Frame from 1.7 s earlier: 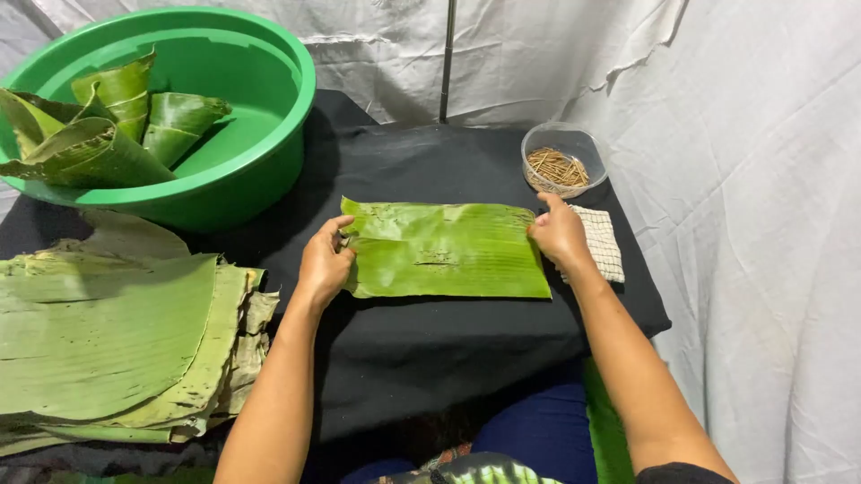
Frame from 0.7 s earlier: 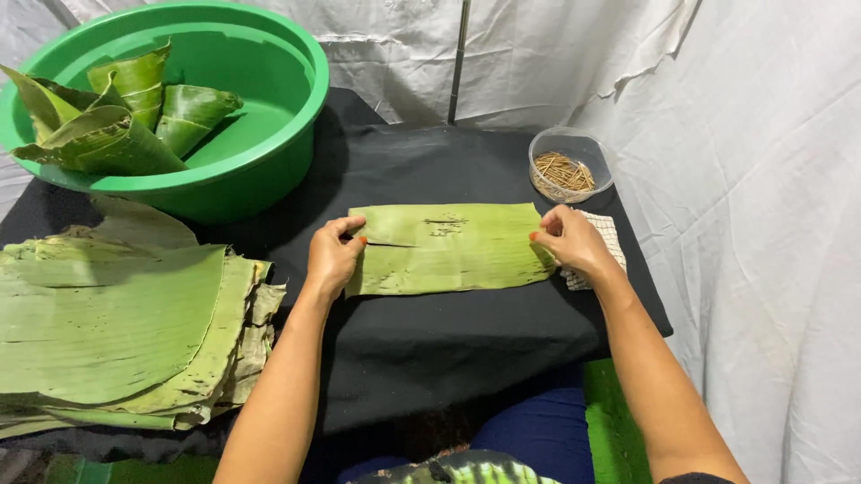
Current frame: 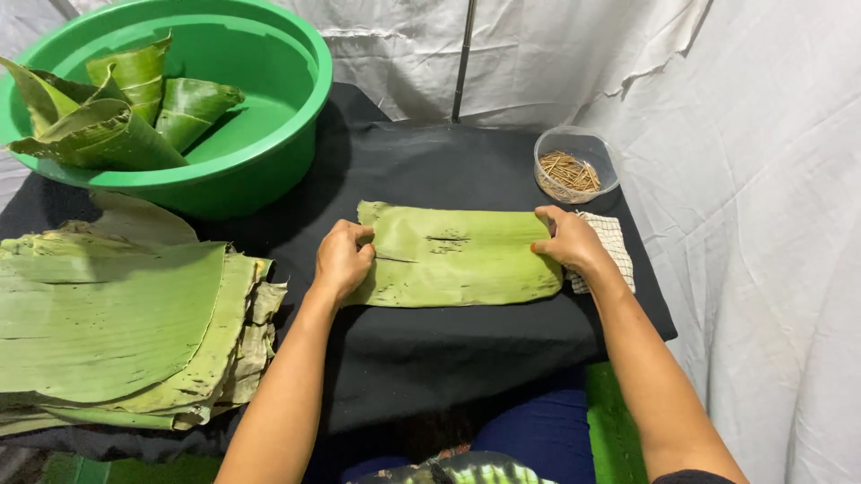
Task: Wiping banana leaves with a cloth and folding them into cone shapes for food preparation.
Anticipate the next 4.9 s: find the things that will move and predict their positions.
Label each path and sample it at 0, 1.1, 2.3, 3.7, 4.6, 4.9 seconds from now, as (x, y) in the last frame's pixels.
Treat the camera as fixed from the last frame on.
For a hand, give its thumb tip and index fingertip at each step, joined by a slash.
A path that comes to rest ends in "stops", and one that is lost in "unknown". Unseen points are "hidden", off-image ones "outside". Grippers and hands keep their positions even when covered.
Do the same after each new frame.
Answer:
banana leaf piece: (455, 255) (464, 218) (450, 253) (451, 247) stops
left hand: (371, 249)/(373, 233) (368, 226)/(362, 199) (392, 239)/(404, 218) (402, 237)/(409, 217) (406, 237)/(413, 212) (404, 237)/(412, 209)
right hand: (532, 250)/(540, 215) (508, 225)/(511, 212) (490, 217)/(499, 211) (545, 199)/(519, 187) (506, 213)/(510, 206) (505, 210)/(502, 214)

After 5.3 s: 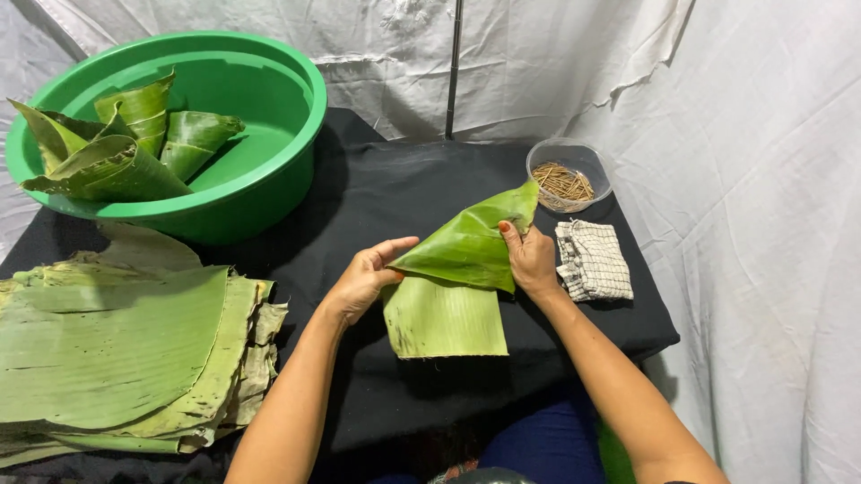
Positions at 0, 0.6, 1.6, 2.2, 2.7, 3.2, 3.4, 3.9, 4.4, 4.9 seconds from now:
banana leaf piece: (460, 268) (450, 263) (453, 256) (456, 263) (459, 263) (462, 270) (458, 268) (461, 267) (465, 265) (480, 266)
left hand: (405, 276)/(414, 238) (403, 252)/(407, 238) (405, 256)/(409, 228) (411, 260)/(419, 236) (413, 262)/(421, 236) (411, 265)/(423, 240) (404, 260)/(417, 235) (408, 261)/(418, 235) stops
right hand: (500, 223)/(504, 229) (486, 247)/(493, 224) (482, 246)/(493, 257) (482, 244)/(484, 241) (461, 256)/(454, 256) (465, 261)/(460, 256) (465, 264)/(474, 243) (483, 248)/(492, 234) (484, 234)/(503, 215) (498, 244)/(504, 222)

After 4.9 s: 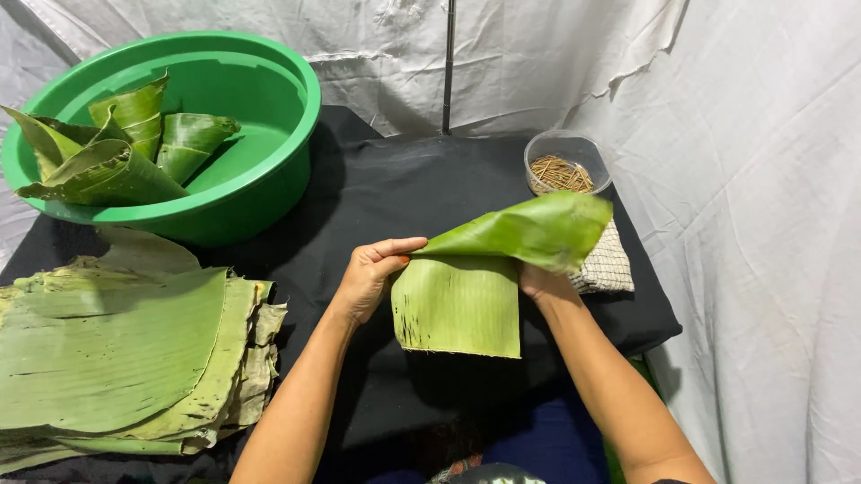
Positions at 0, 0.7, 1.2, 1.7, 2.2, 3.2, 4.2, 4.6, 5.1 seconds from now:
banana leaf piece: (478, 262) (470, 260) (464, 253) (465, 250) (466, 252) (464, 257) (462, 261) (469, 257) (473, 257)
left hand: (408, 261)/(420, 240) (403, 253)/(404, 235) (398, 252)/(398, 234) (398, 256)/(403, 234) (398, 260)/(405, 238) (400, 261)/(406, 239) (395, 254)/(408, 236) (405, 252)/(411, 241) (411, 260)/(413, 241)
right hand: (496, 240)/(501, 217) (576, 194)/(532, 189) (518, 255)/(525, 230) (511, 250)/(520, 234) (509, 261)/(515, 242) (521, 232)/(530, 235) (516, 248)/(503, 239) (521, 250)/(516, 218) (552, 217)/(516, 221)

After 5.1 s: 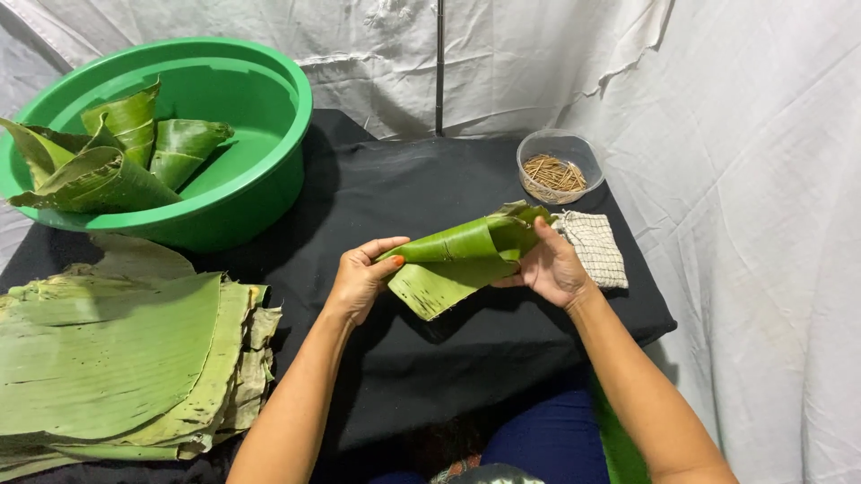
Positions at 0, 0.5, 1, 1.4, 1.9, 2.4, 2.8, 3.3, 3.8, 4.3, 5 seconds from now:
banana leaf piece: (465, 254) (471, 251) (465, 249) (463, 235) (472, 246) (462, 211) (460, 214) (459, 216) (450, 208) (444, 202) (416, 211)
left hand: (403, 258)/(405, 240) (412, 261)/(413, 246) (423, 275)/(430, 252) (420, 264)/(421, 238) (444, 293)/(455, 249) (431, 247)/(446, 251) (430, 249)/(440, 258) (432, 250)/(432, 266) (418, 243)/(435, 248) (428, 241)/(443, 240) (443, 263)/(382, 213)
right hand: (542, 212)/(507, 217) (508, 238)/(510, 224) (501, 213)/(503, 202) (495, 210)/(474, 226) (497, 237)/(494, 234) (527, 203)/(525, 192) (503, 210)/(495, 202) (475, 235)/(471, 217) (460, 246)/(497, 188) (453, 250)/(471, 202) (452, 257)/(457, 222)

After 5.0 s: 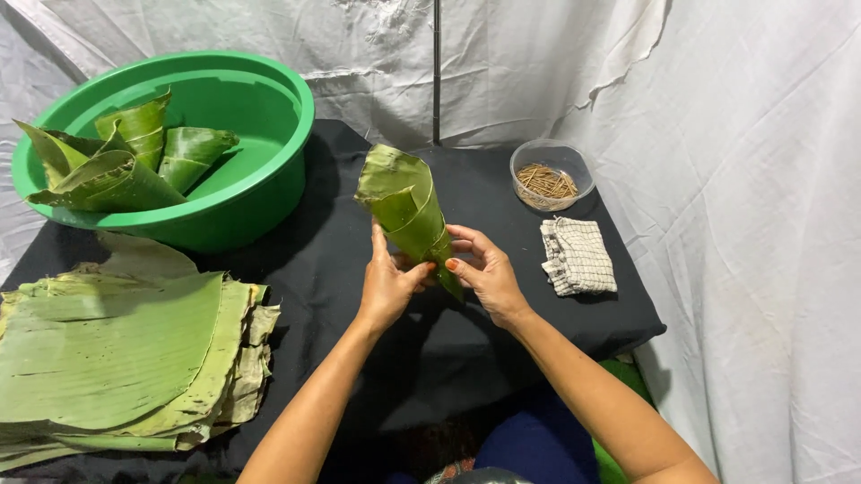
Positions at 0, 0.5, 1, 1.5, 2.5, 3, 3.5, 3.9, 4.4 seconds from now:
banana leaf piece: (409, 215) (415, 211) (418, 215) (418, 216) (417, 214) (428, 205) (460, 191) (459, 197) (459, 197)
left hand: (434, 266)/(376, 217) (437, 250)/(348, 183) (425, 240)/(413, 222) (432, 235)/(438, 226) (439, 228)/(384, 164) (458, 207)/(459, 186) (491, 187)/(491, 172) (485, 191)/(484, 179) (482, 192)/(479, 180)
right hand: (443, 259)/(448, 226) (457, 257)/(462, 219) (469, 254)/(469, 218) (464, 255)/(464, 219) (489, 238)/(490, 226) (514, 203)/(511, 191) (544, 182)/(540, 168) (548, 184)/(546, 175) (530, 201)/(530, 201)

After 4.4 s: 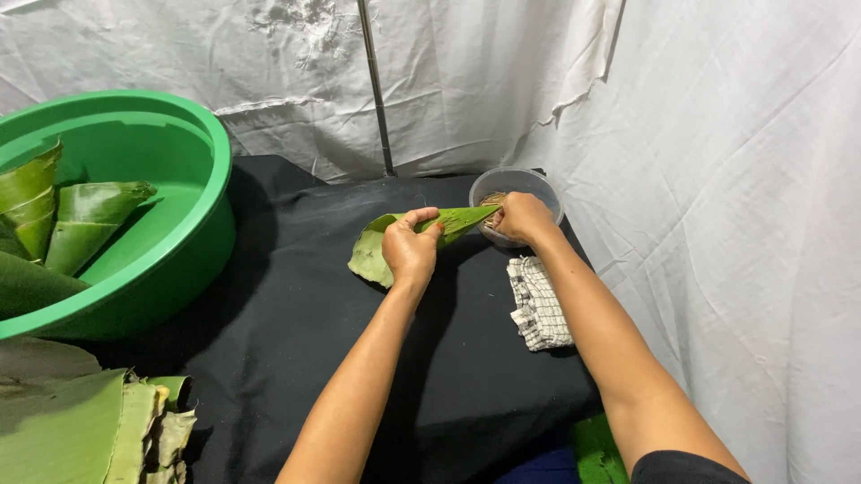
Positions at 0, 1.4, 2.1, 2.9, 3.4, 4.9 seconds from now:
banana leaf piece: (414, 235) (410, 240) (410, 241) (415, 244) (403, 243) (395, 248)
small wooden toothpick: hidden (454, 232) (450, 234) (447, 243) (443, 241) (435, 268)
left hand: (440, 228)/(437, 214) (441, 231)/(439, 218) (443, 232)/(441, 219) (434, 238)/(428, 220) (431, 240)/(431, 218) (389, 266)/(383, 244)
right hand: (498, 225)/(498, 224) (462, 237)/(458, 233) (455, 238)/(455, 235) (455, 251)/(454, 246) (457, 240)/(465, 223) (487, 277)/(492, 258)

